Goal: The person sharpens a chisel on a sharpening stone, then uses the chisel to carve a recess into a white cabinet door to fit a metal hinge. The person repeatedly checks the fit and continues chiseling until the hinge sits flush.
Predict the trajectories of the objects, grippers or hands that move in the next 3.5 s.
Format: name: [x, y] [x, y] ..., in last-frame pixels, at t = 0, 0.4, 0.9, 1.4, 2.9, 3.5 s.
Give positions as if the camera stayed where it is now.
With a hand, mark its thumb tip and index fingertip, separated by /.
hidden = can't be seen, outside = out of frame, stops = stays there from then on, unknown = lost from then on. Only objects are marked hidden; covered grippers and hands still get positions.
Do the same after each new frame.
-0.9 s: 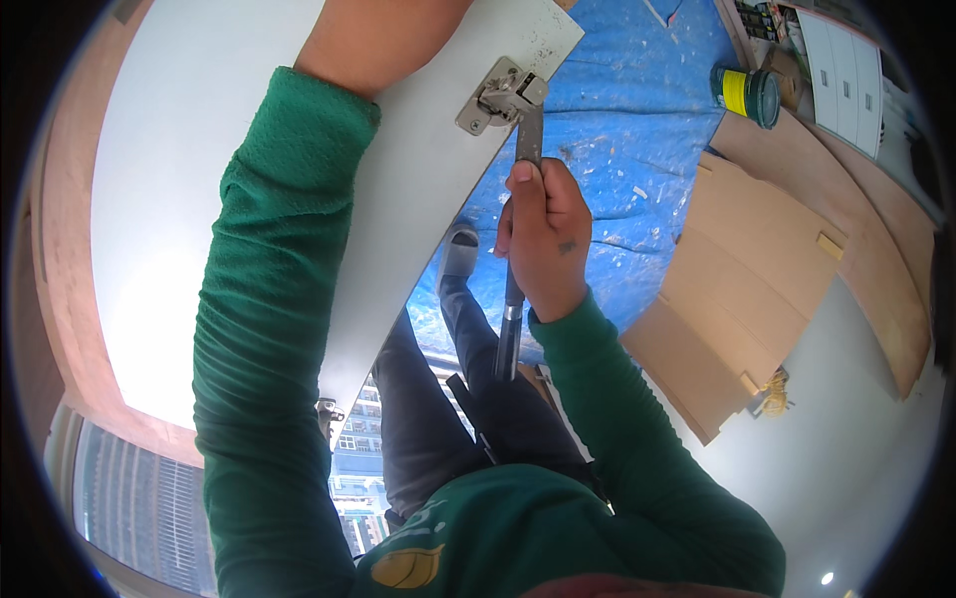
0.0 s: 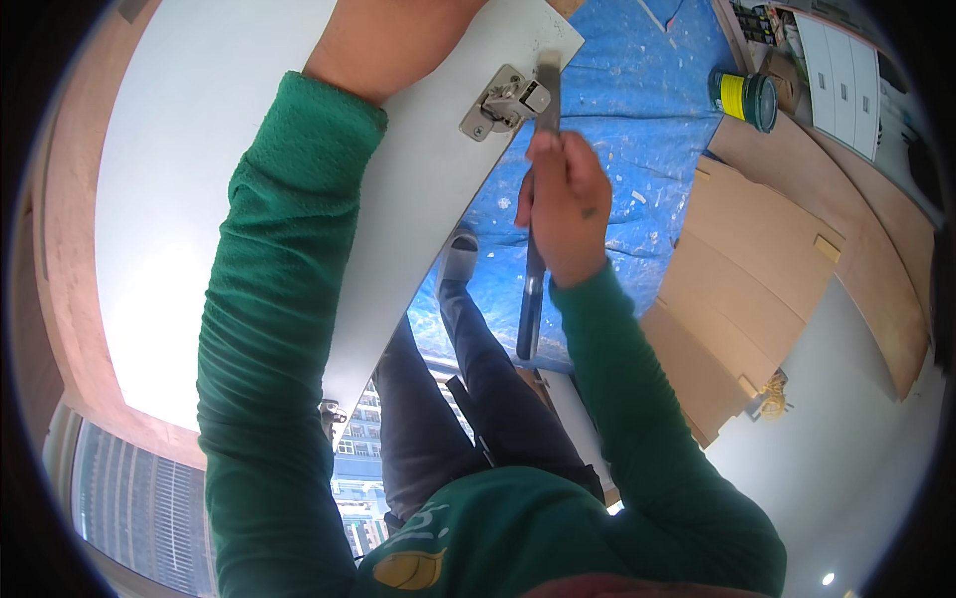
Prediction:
metal chisel with black handle: [539, 209] [538, 229] [549, 171] [549, 189] [582, 181] [547, 259]
left hand: outside outside outside outside outside outside/[484, 1]
right hand: [532, 134]/[527, 166] [530, 146]/[531, 176] [539, 117]/[537, 148] [536, 127]/[539, 156] [590, 113]/[579, 138] [564, 196]/[551, 215]

